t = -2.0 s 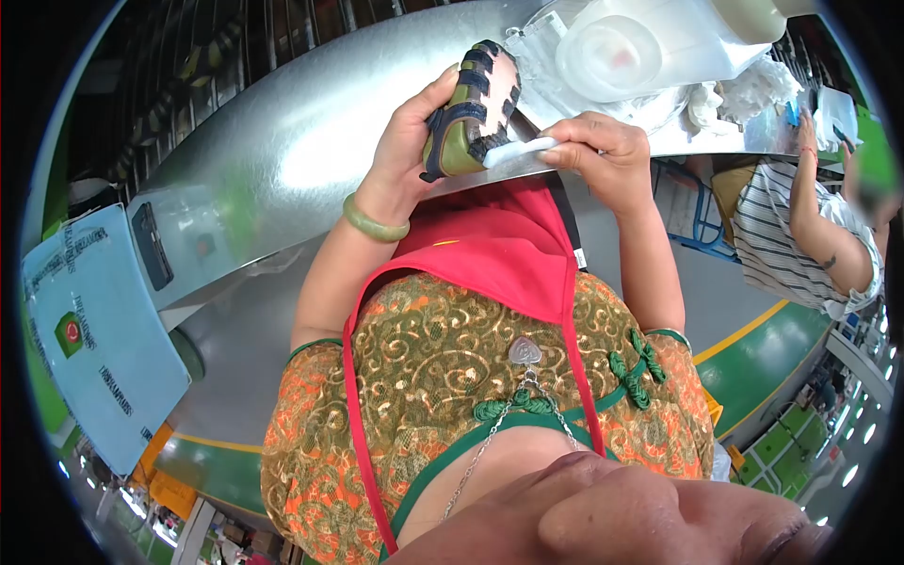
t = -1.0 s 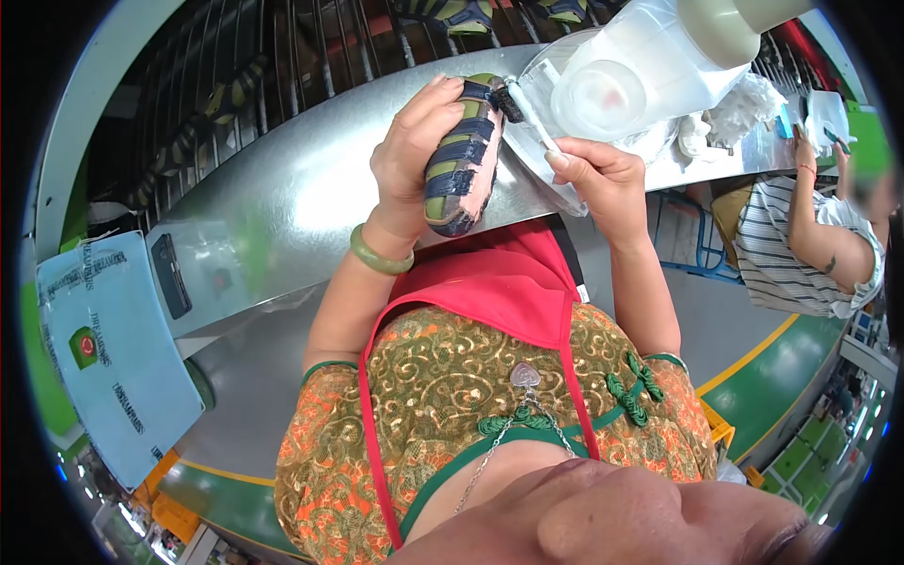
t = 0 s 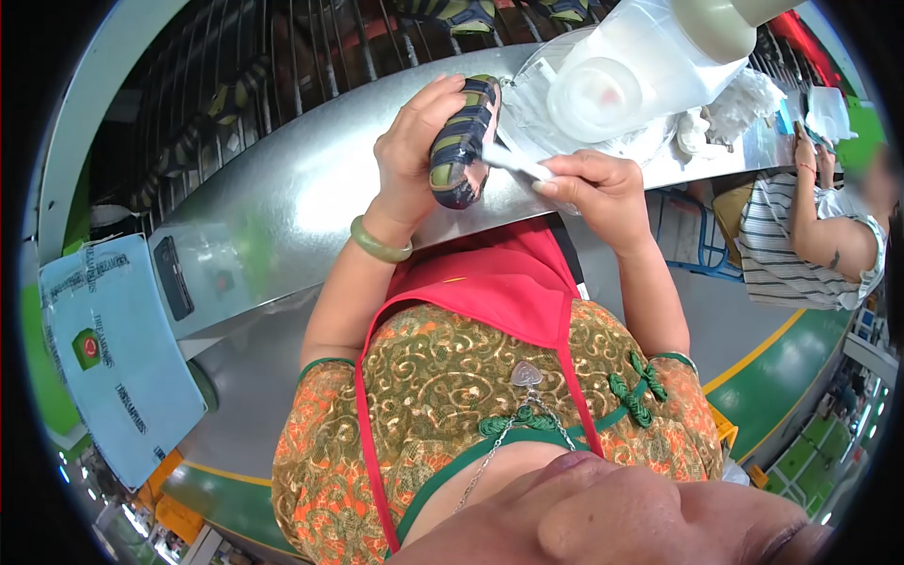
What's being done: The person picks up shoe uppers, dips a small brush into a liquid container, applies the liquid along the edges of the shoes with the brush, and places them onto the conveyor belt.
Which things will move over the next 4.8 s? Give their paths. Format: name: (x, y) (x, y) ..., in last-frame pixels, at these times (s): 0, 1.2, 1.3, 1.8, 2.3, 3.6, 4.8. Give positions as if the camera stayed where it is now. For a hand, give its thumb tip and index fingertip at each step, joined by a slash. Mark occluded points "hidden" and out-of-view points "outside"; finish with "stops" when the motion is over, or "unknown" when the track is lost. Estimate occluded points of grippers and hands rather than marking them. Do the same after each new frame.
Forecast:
small white brush with black bristles: (514, 164) (456, 130) (456, 126) (456, 128) (456, 130) (467, 118) (460, 123)
green and navy sandal upper: (465, 141) (372, 40) (380, 34) stops
left hand: (482, 140)/(464, 97) (347, 36)/(342, 59) (344, 44)/(336, 68) (354, 98)/(341, 86) (359, 98)/(345, 87) (550, 401)/(601, 252) outside
right hand: (546, 186)/(542, 170) (468, 177)/(455, 153) (468, 175)/(454, 153) (471, 182)/(457, 156) (472, 183)/(457, 161) (472, 169)/(457, 145) (462, 174)/(451, 156)

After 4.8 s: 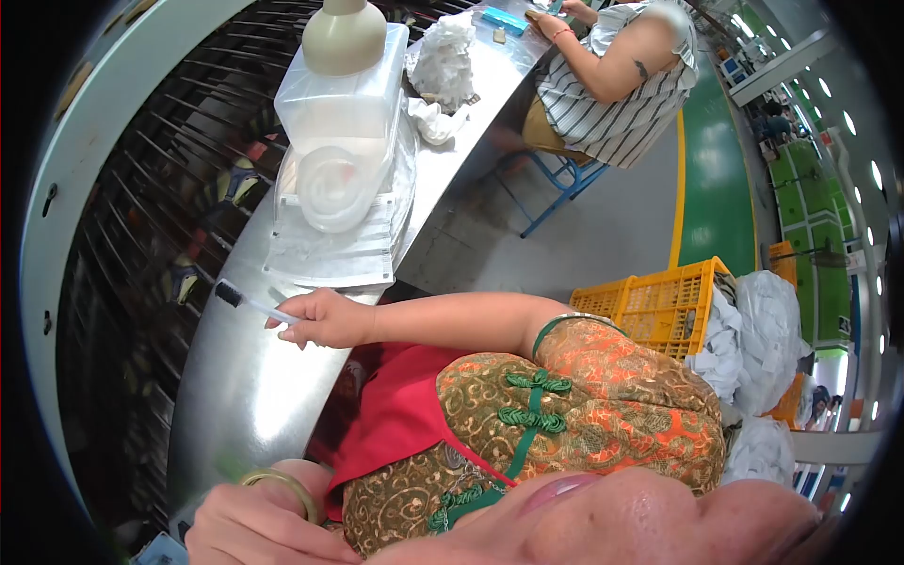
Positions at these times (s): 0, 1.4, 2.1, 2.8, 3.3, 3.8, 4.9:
left hand: outside (93, 368)/(85, 347) (86, 418)/(105, 441) (138, 513)/(141, 514) unknown

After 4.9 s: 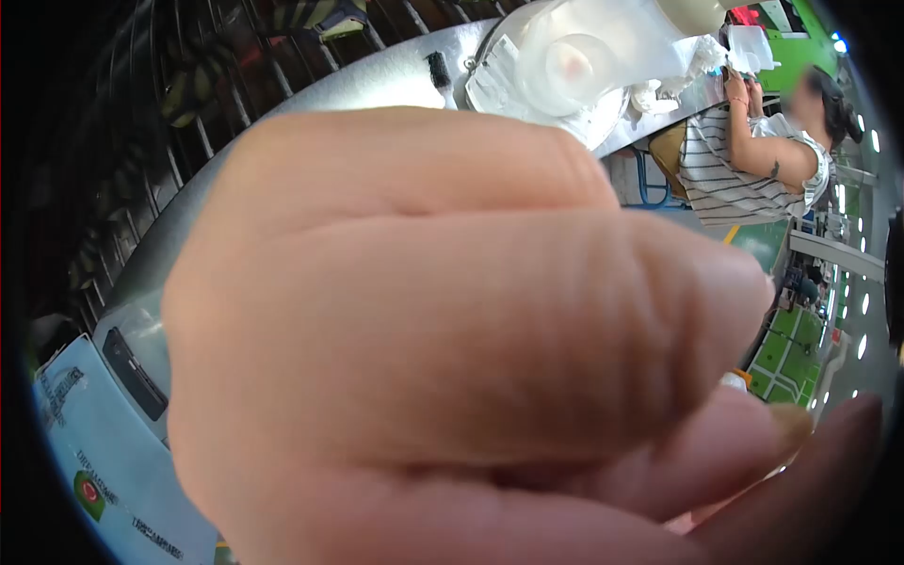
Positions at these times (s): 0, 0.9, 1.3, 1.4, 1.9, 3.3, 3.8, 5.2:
small white brush with black bristles: (446, 89) (475, 90) (490, 91) (488, 92) (475, 90) (470, 140) (607, 79) (532, 114)
green and navy sandal upper: (195, 85) (195, 85) (195, 85) (195, 85) (195, 85) (184, 95) (235, 235) (444, 115)
left hand: (409, 253)/(348, 122) (494, 199)/(498, 66) (581, 321)/(711, 121) (552, 438)/(782, 306) (648, 390)/(669, 448) (203, 89)/(174, 73) (297, 231)/(246, 188) (468, 105)/(446, 74)
right hand: (448, 158)/(432, 142) (475, 138)/(458, 123) (490, 135)/(472, 121) (488, 137)/(471, 122) (475, 141)/(457, 125) (492, 180)/(477, 169) (630, 103)/(631, 89) (568, 148)/(547, 138)

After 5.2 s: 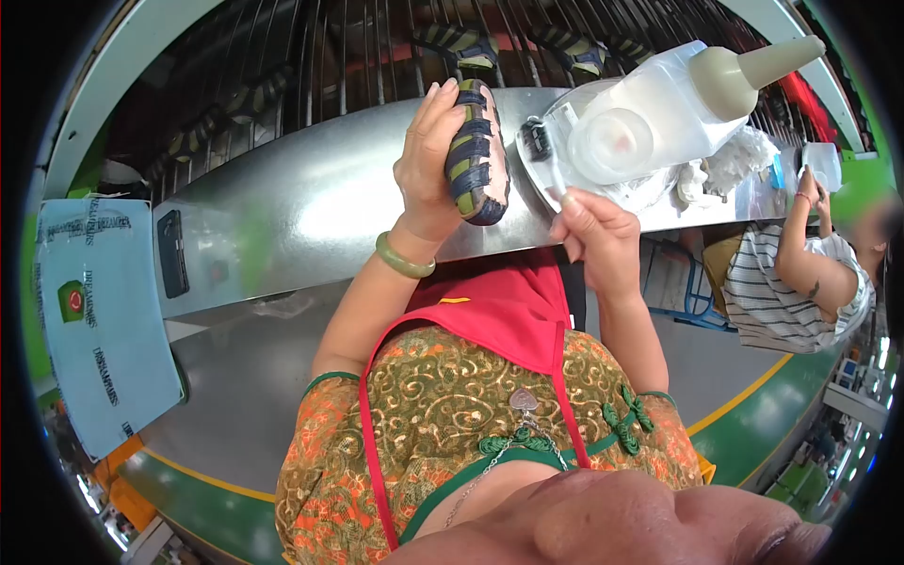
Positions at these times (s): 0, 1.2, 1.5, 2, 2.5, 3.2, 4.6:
small white brush with black bristles: (548, 167) (522, 129) (511, 163) (523, 173) (541, 156) (534, 129) (502, 179)
green and navy sandal upper: (476, 151) (474, 172) (470, 154) (487, 157) (503, 167) (476, 169) (463, 164)
left hand: (488, 143)/(464, 111) (484, 164)/(465, 130) (478, 154)/(455, 116) (493, 176)/(484, 123) (506, 240)/(527, 161) (445, 160)/(480, 110) (442, 142)/(467, 114)
right hand: (572, 201)/(559, 191) (544, 169)/(545, 154) (535, 200)/(531, 180) (542, 202)/(540, 181) (555, 183)/(555, 164) (547, 172)/(548, 158) (527, 200)/(526, 186)

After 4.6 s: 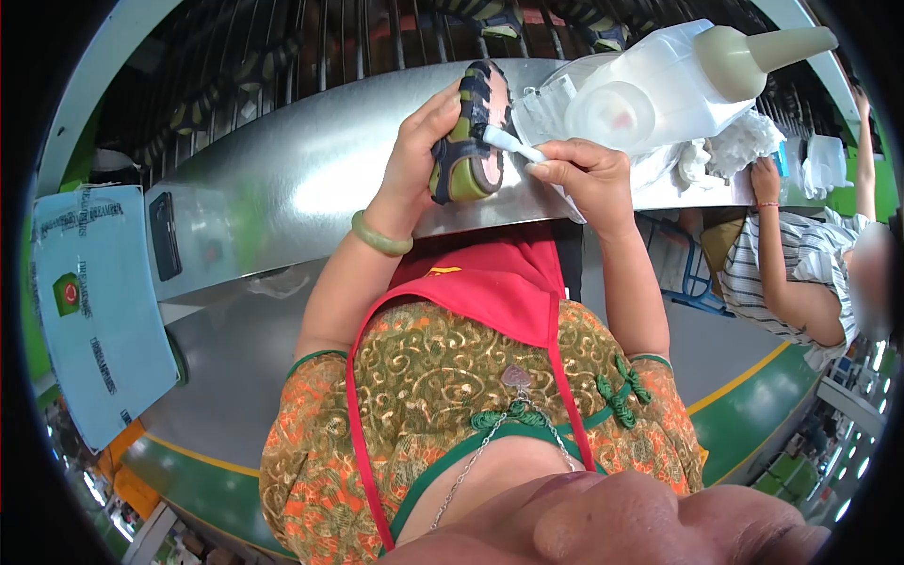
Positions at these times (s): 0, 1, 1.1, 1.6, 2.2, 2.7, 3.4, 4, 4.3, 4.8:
small white brush with black bristles: (514, 145) (516, 173) (529, 166) (529, 107) (523, 135) (503, 132) (521, 128) (516, 140) (591, 141) (604, 126)
green and navy sandal upper: (472, 133) (475, 147) (463, 142) (457, 138) (452, 133) (455, 129) (467, 144) (460, 158) (367, 59) (395, 17)
left hand: (457, 104)/(480, 81) (457, 112)/(494, 128) (441, 111)/(480, 116) (473, 133)/(454, 89) (463, 127)/(452, 90) (471, 130)/(457, 86) (477, 208)/(482, 136) (456, 201)/(478, 138) (379, 57)/(385, 47) (403, 15)/(389, 35)
right hand: (539, 167)/(538, 153) (545, 160)/(544, 146) (563, 159)/(561, 146) (551, 141)/(544, 131) (539, 159)/(534, 148) (530, 167)/(526, 149) (535, 157)/(534, 138) (539, 161)/(536, 148) (601, 169)/(597, 158) (621, 157)/(623, 144)

